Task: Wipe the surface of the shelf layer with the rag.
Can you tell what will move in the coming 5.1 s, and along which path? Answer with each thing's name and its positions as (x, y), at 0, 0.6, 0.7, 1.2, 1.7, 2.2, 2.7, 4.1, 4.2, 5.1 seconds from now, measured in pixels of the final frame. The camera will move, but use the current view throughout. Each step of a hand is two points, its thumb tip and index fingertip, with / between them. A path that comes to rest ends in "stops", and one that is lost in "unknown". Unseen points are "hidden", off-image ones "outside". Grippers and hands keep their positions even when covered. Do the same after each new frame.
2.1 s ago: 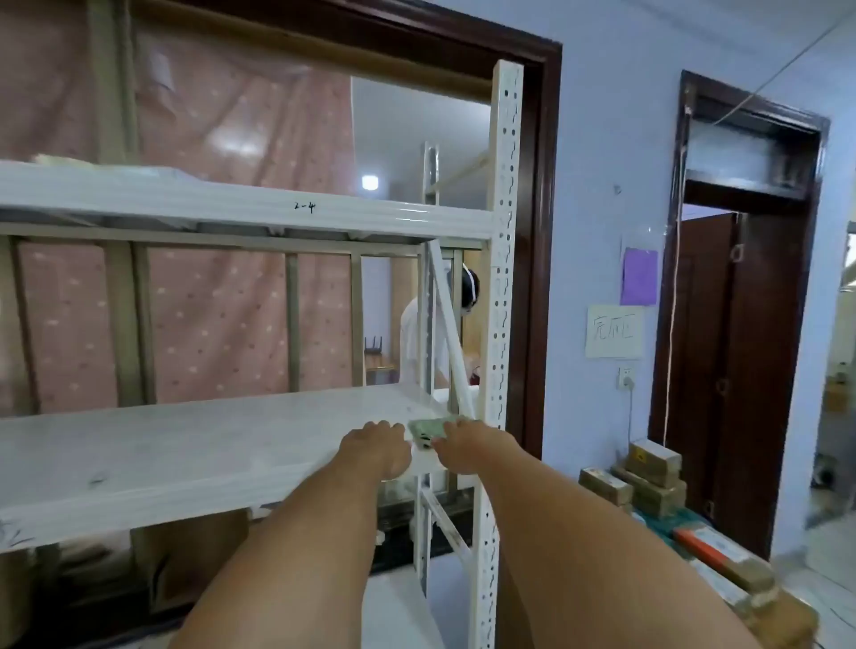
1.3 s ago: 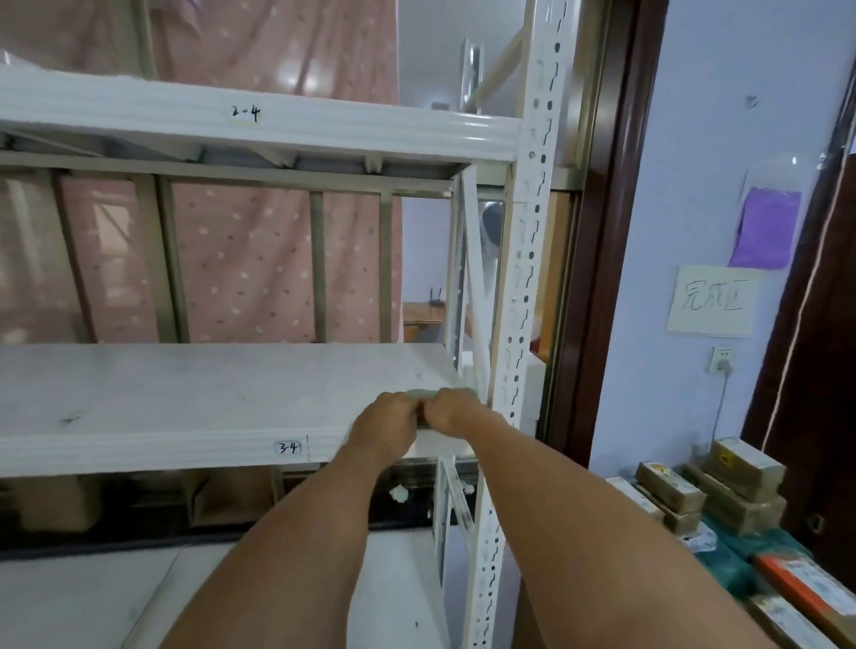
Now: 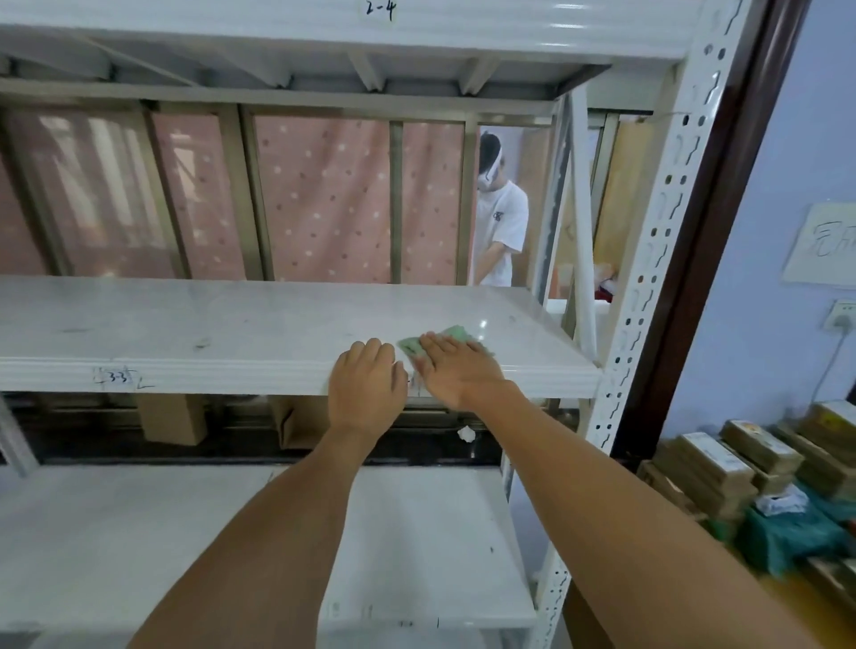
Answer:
green rag: (435, 345) (540, 335) (542, 329) (486, 328) (528, 341) (528, 312) (461, 317) (431, 312) (415, 328) (435, 287)
right hand: (422, 352)/(425, 333) (522, 336)/(541, 334) (525, 326)/(544, 326) (474, 341)/(472, 322) (518, 345)/(519, 333) (511, 311)/(534, 303) (449, 329)/(449, 314) (430, 320)/(425, 307) (419, 340)/(407, 323) (425, 288)/(430, 285)

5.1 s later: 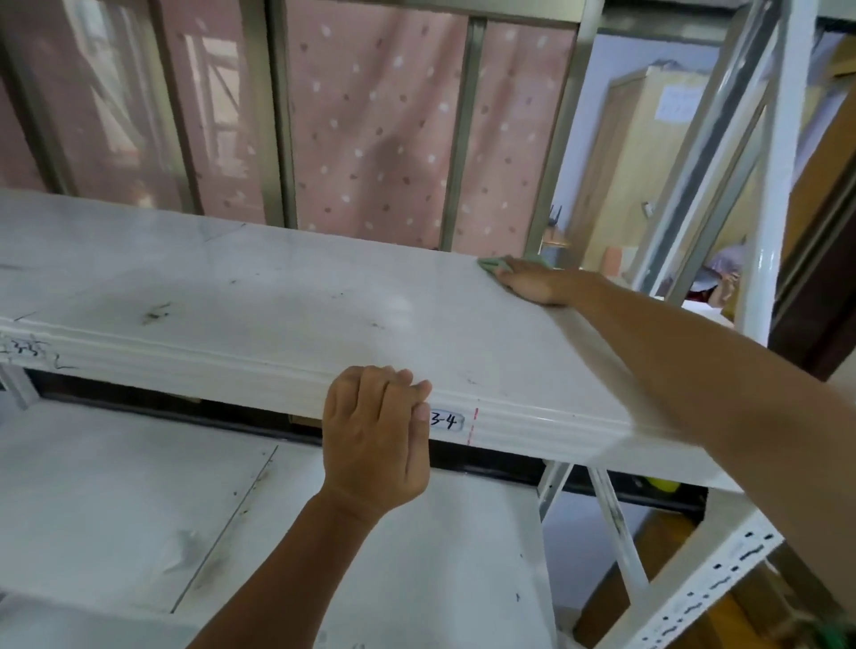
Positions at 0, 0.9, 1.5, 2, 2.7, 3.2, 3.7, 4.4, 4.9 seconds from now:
green rag: (503, 265) (632, 322) (598, 374) (671, 388) (566, 327) (512, 263) (385, 268) (396, 252) (339, 257)
left hand: (413, 392)/(416, 379) (409, 397)/(412, 386) (413, 399)/(410, 387) (413, 401)/(414, 395) (369, 394)/(386, 386) (304, 312)/(289, 338) (291, 316)/(270, 361) (283, 321)/(256, 358) (279, 318)/(260, 358)
right hand: (490, 266)/(494, 261) (634, 320)/(629, 313) (607, 391)/(578, 359) (657, 391)/(668, 375) (556, 334)/(566, 322) (500, 256)/(500, 258) (384, 274)/(378, 262) (382, 245)/(381, 248) unknown

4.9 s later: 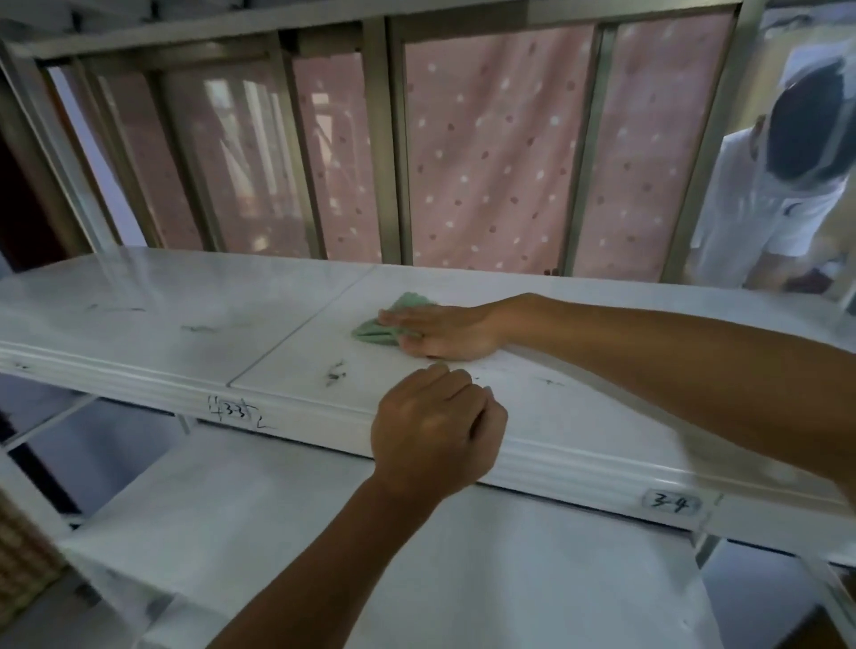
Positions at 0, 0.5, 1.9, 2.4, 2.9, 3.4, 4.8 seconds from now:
green rag: (484, 297) (423, 309) (262, 360) (352, 401) (364, 404) (377, 300) (426, 297)
left hand: (463, 378)/(455, 424) (423, 406)/(418, 430) (208, 393)/(233, 394) (277, 346)/(294, 355) (254, 311)/(274, 304) (371, 349)/(365, 337) (355, 357)/(368, 359)

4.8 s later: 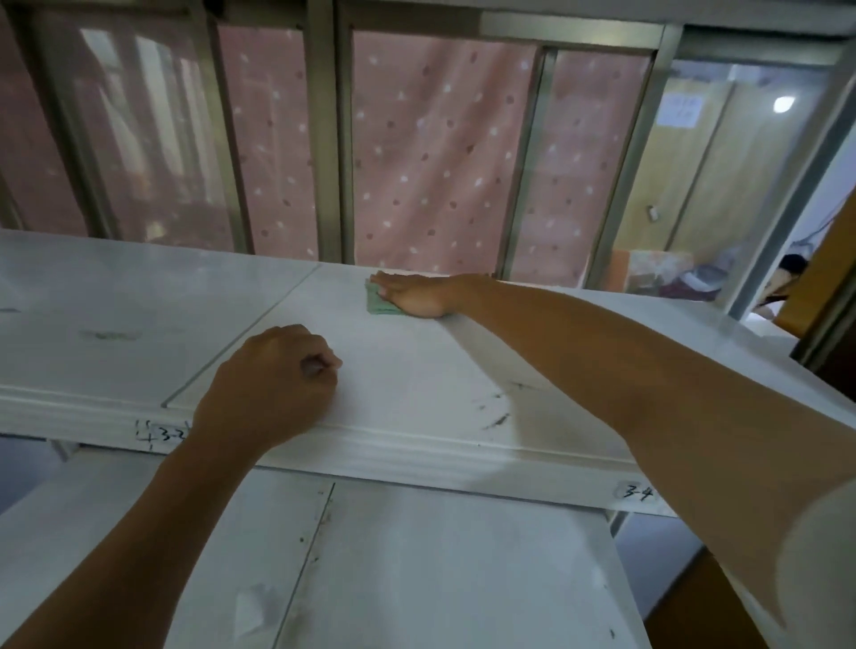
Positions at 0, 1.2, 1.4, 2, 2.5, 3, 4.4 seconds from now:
green rag: (383, 300) (573, 343) (722, 360) (712, 399) outside hidden (461, 489)
left hand: (319, 366)/(334, 368) (470, 374)/(475, 380) (453, 366)/(459, 374) (453, 354)/(458, 370) (444, 358)/(449, 384) (445, 358)/(439, 379) (418, 336)/(432, 349)
right hand: (376, 291)/(373, 277) (583, 325)/(575, 322) (744, 350)/(737, 359) (730, 409)/(733, 394) outside (801, 414)/(829, 434) (459, 477)/(429, 452)

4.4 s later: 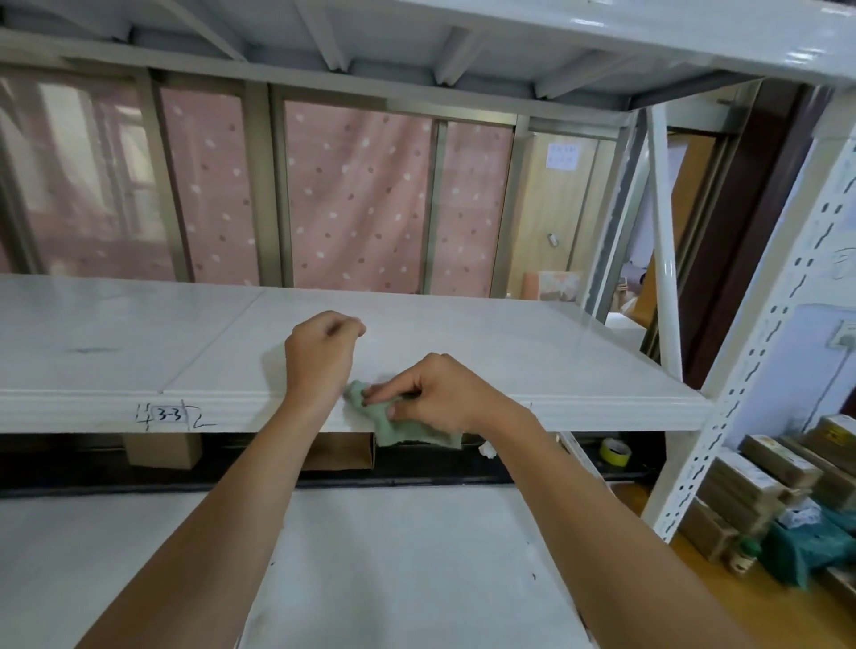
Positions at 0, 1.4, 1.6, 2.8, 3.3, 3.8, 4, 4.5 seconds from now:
green rag: (392, 420) (357, 379) (301, 382) hidden (24, 352) (177, 353) (161, 324) (58, 355)
left hand: (356, 324)/(366, 331) (85, 433)/(112, 421) outside/(17, 428) outside outside outside outside outside
right hand: (391, 413)/(369, 399) (365, 352)/(380, 359) (307, 352)/(327, 365) (129, 336)/(152, 333) (28, 349)/(53, 335) (162, 328)/(200, 327) (156, 318)/(186, 309) (42, 338)/(76, 334)

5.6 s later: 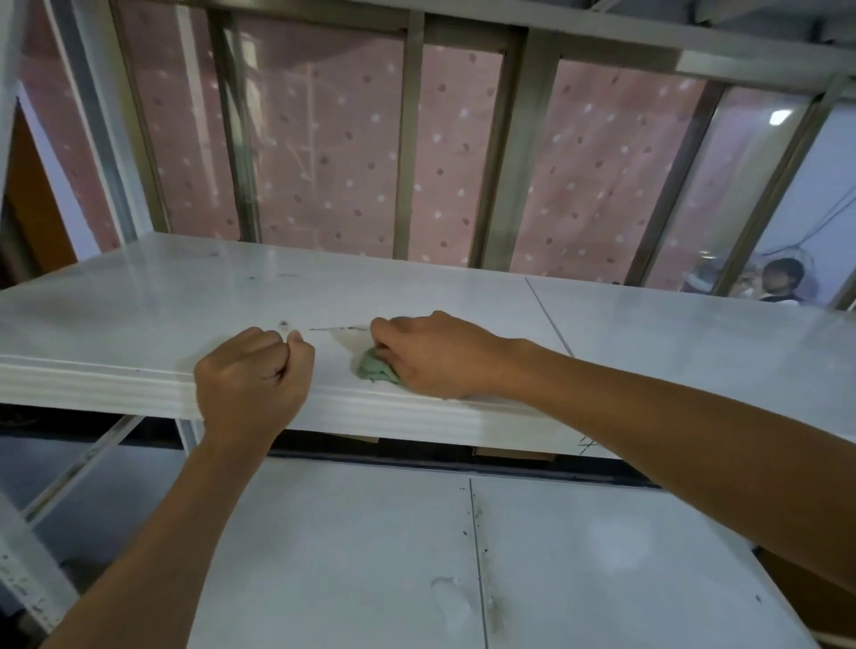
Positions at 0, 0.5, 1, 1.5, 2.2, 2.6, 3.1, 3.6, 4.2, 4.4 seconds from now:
green rag: (380, 367) (516, 295) (371, 298) (420, 296) (416, 374) (544, 358) (391, 362) (486, 304) (379, 330) (382, 347)
left hand: (281, 326)/(272, 383) (285, 324)/(280, 378) (283, 327)/(274, 385) (281, 327)/(275, 382) (285, 326)/(279, 383) (284, 327)/(279, 382) (296, 346)/(269, 390) (339, 336)/(296, 378) (321, 326)/(282, 368) (297, 322)/(254, 363)
right hand: (377, 353)/(394, 350) (516, 285)/(532, 281) (369, 292)/(387, 289) (411, 285)/(430, 285) (423, 364)/(437, 357) (557, 342)/(577, 346) (396, 338)/(413, 336) (492, 286)/(500, 286) (376, 316)/(385, 317) (372, 324)/(380, 326)

